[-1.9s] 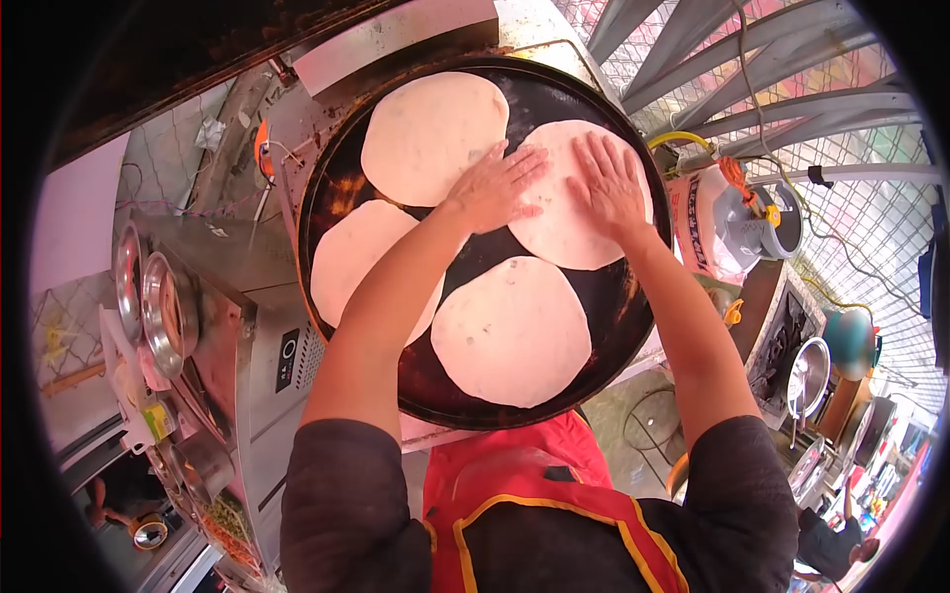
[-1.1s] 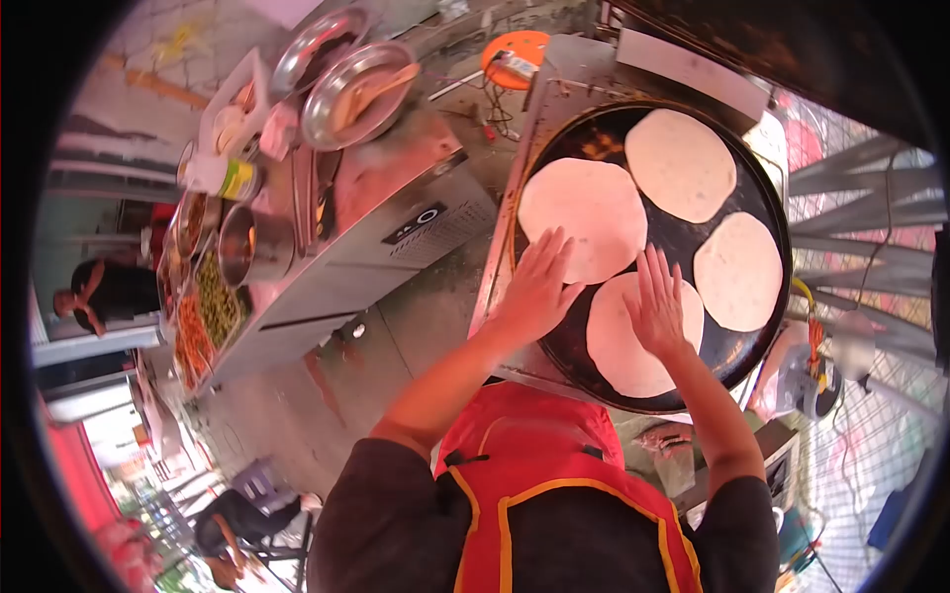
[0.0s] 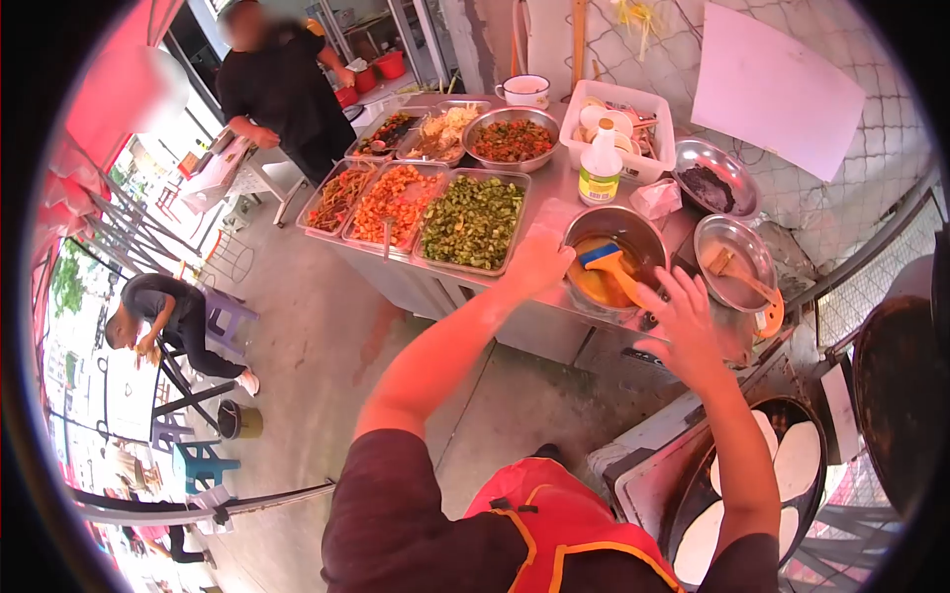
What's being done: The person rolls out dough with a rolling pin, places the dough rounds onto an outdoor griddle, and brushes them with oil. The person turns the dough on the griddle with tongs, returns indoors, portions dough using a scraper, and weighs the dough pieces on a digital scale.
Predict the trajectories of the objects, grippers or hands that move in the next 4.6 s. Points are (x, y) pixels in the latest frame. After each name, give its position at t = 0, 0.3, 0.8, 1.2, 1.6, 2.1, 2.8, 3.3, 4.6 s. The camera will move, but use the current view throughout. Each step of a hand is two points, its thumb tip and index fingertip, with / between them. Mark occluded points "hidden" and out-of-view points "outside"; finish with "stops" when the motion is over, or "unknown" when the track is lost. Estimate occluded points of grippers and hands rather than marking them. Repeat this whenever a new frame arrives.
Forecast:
steel oil pot: (615, 261) (655, 329) (753, 426) (787, 452) (781, 439) (778, 443) (770, 443) (758, 455) (725, 449)
orange basting brush with blue band: (613, 268) (657, 315) (783, 424) (827, 468) (822, 471) (800, 447) (810, 475) (791, 464) (763, 471)
left hand: (566, 249)/(558, 251) (614, 305)/(603, 311) (723, 395)/(711, 391) (758, 428)/(747, 428) (742, 425)/(735, 431) (737, 429)/(732, 434) (725, 431)/(714, 438) (718, 435)/(703, 437) (675, 432)/(664, 440)
right hand: (646, 336)/(645, 289) (659, 347)/(661, 327) (781, 427)/(784, 420) (834, 472)/(831, 467) (825, 468)/(823, 468) (793, 452)/(797, 444) (803, 477)/(806, 470) (795, 461)/(790, 458) (751, 483)/(752, 474)

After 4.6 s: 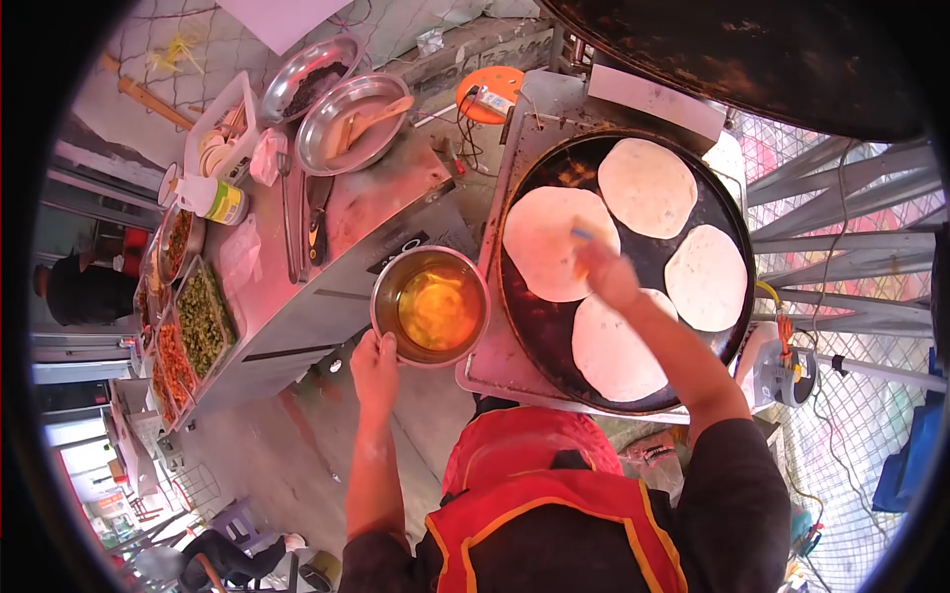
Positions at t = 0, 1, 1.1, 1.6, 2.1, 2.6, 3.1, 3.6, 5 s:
steel oil pot: (430, 305) (532, 293) (533, 293) (483, 286) (493, 293) (529, 289) (631, 295) (633, 266) (579, 263)
orange basting brush with blue band: (583, 245) (590, 288) (631, 292) (690, 311) (702, 381) (666, 353) (671, 311) (750, 289) (752, 298)
left hand: (387, 331)/(393, 343) (478, 298)/(465, 310) (478, 297)/(465, 308) (432, 298)/(428, 309) (439, 301)/(439, 312) (475, 290)/(472, 301) (589, 285)/(573, 287) (592, 260)/(578, 265) (532, 268)/(520, 281)
right hand: (587, 264)/(578, 256) (587, 282)/(593, 272) (651, 282)/(645, 277) (688, 303)/(689, 296) (709, 373)/(707, 372) (668, 349)/(668, 348) (668, 322)/(672, 314) (758, 284)/(754, 284) (749, 301)/(752, 287)

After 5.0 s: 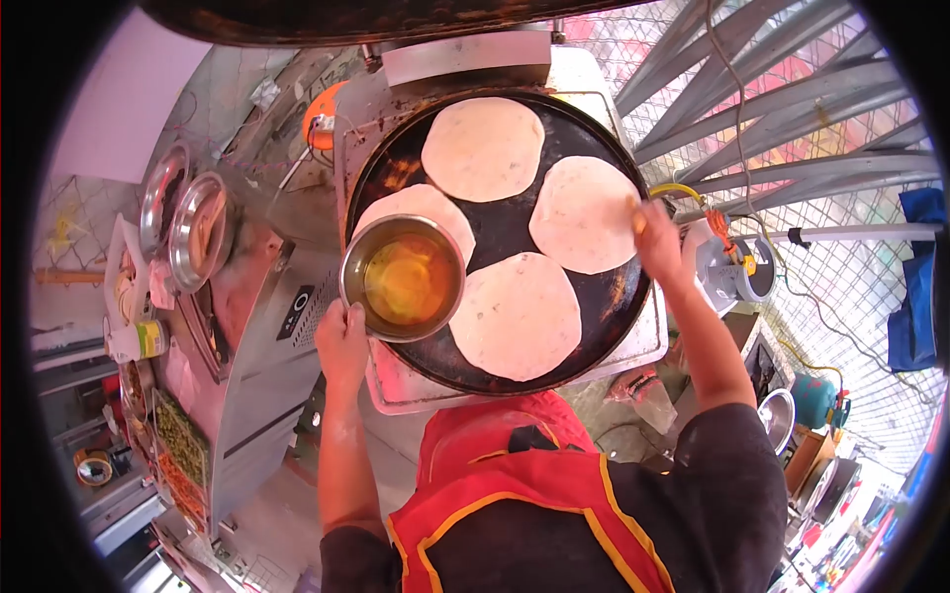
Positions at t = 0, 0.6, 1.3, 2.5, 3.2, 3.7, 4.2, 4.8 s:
steel oil pot: (402, 277) (314, 367) (242, 483) (294, 400) (294, 389) (292, 382) (301, 405) (300, 417)
orange basting brush with blue band: (638, 219) (399, 290) (369, 387) stops
metal tongs: (202, 338) (202, 338) (188, 315) (510, 210) (498, 144) (521, 258) (467, 239) (428, 291)
flat dough round: (482, 148) (482, 148) (482, 148) (482, 146) (512, 114) (486, 145) stops
flat dough round: (419, 213) (419, 213) (419, 213) (419, 213) (419, 213) (419, 213) (419, 213) (415, 244)
left hand: (355, 306)/(352, 321) (289, 398)/(296, 404) (241, 511)/(248, 516) (268, 435)/(277, 437) (266, 427)/(275, 428) (264, 416)/(271, 428) (277, 442)/(288, 445) (278, 450)/(286, 454)
right hand: (637, 224)/(634, 207) (316, 360)/(314, 353) (200, 350)/(197, 331) (509, 233)/(502, 245) (507, 198)/(516, 186) (553, 312)/(553, 314) (498, 258)/(507, 274) (475, 333)/(472, 298)

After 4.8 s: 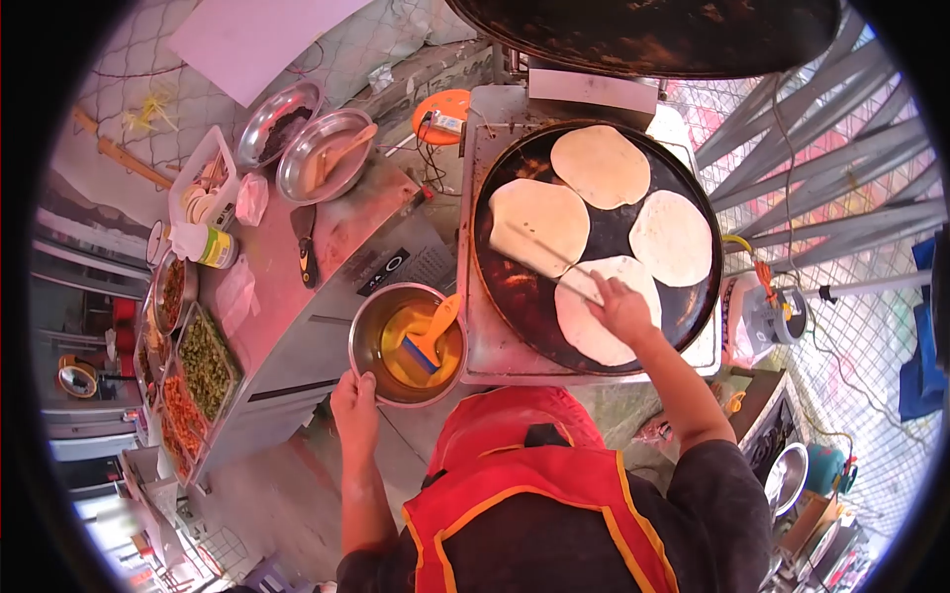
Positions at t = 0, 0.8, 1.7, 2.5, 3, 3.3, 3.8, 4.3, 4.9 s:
steel oil pot: (407, 344) (442, 361) (477, 398) (493, 385) (477, 383) (446, 405) (344, 427) (299, 394) (390, 321)
orange basting brush with blue band: (430, 337) (430, 337) (430, 337) (430, 337) (430, 337) (430, 337) (430, 337) (430, 337) (409, 310)
metal tongs: (552, 262) (681, 322) (653, 353) (707, 266) (652, 278) (538, 265) (265, 265) (273, 252) (273, 252)
left hand: (366, 373)/(372, 382) (398, 387)/(406, 396) (433, 427)/(438, 437) (455, 418)/(460, 418) (438, 415)/(446, 417) (415, 446)/(420, 456) (327, 456)/(333, 466) (282, 421)/(286, 433) (345, 337)/(346, 347)
right hand: (588, 304)/(595, 271) (704, 342)/(704, 355) (671, 411)/(680, 390) (699, 286)/(693, 289) (665, 335)/(685, 312) (583, 330)/(589, 291) (284, 298)/(277, 260) (280, 296)/(291, 284) (355, 354)/(352, 334)

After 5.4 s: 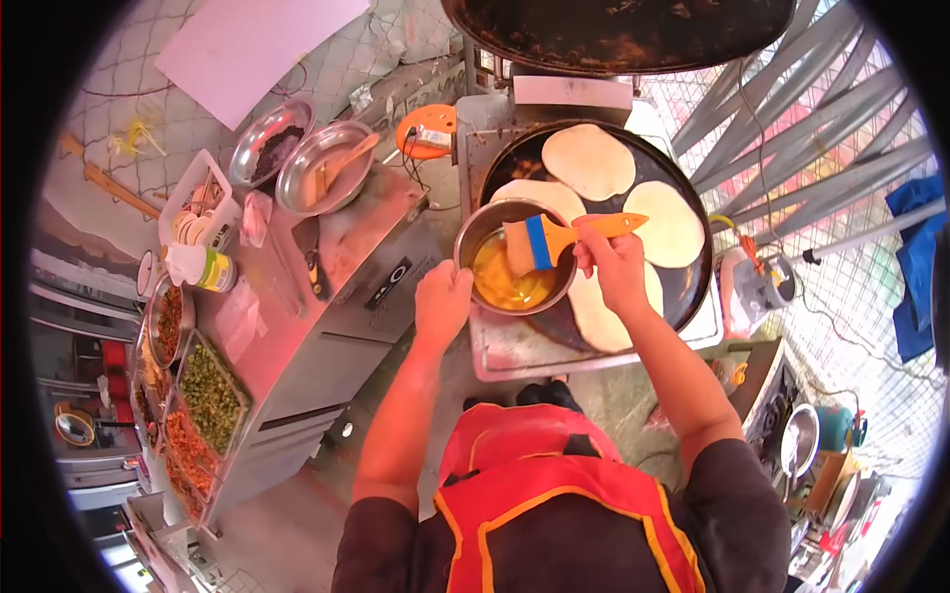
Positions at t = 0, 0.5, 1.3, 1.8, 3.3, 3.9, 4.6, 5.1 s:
steel oil pot: (515, 256) (517, 234) (458, 293) (451, 302) (488, 273) (512, 261) (519, 265) (521, 274)
orange basting brush with blue band: (564, 236) (593, 178) (498, 294) (538, 254) (594, 215) (655, 211) (607, 276) (631, 278)
left hand: (462, 273)/(457, 287) (483, 258)/(486, 272) (429, 330)/(441, 344) (422, 338)/(435, 344) (460, 303)/(468, 305) (477, 282)/(486, 287) (484, 285)/(490, 292) (485, 295)/(486, 303)
right hand: (584, 228)/(574, 227) (619, 142)/(614, 146) (526, 258)/(520, 254) (552, 216)/(550, 209) (626, 179)/(626, 184) (679, 188)/(677, 187) (659, 248)/(655, 239) (683, 256)/(680, 244)

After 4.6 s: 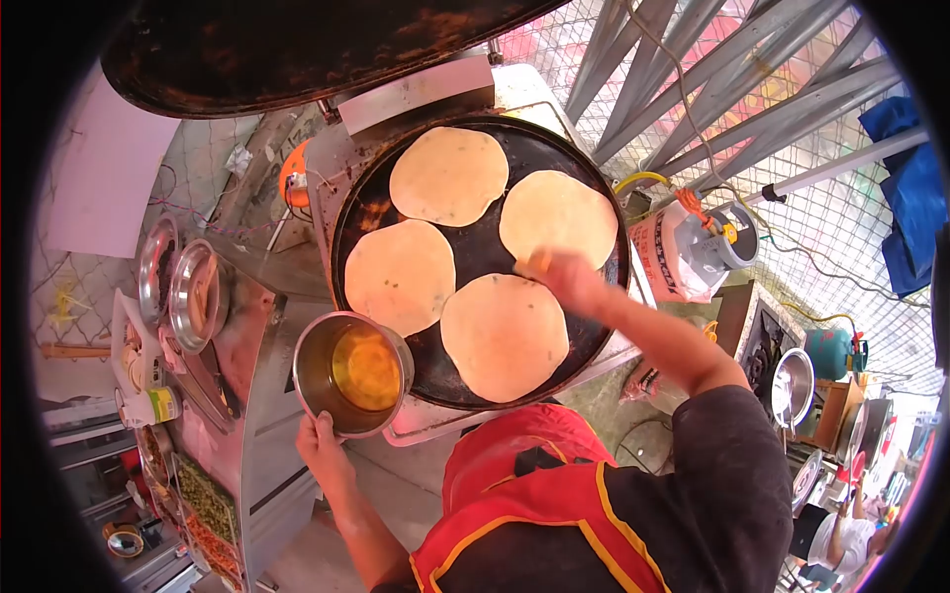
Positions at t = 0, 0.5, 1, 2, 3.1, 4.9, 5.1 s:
steel oil pot: (353, 374) (359, 382) (388, 414) (365, 403) (353, 418) (343, 535) (347, 570)
orange basting brush with blue band: (536, 264) (542, 291) (421, 388) (496, 331) (561, 359) (385, 385) (385, 385)
large round griddle lid: (312, 47) hidden hidden hidden hidden (315, 78) (393, 163)
left hand: (321, 413)/(330, 415) (328, 419)/(335, 421) (353, 442)/(355, 450) (334, 437)/(339, 445) (326, 450)/(332, 461) (351, 566)/(360, 566) (354, 588)/(363, 588)
right hand: (538, 276)/(533, 264) (555, 301)/(547, 287) (420, 377)/(428, 371) (503, 313)/(504, 320) (553, 355)/(562, 355) unknown

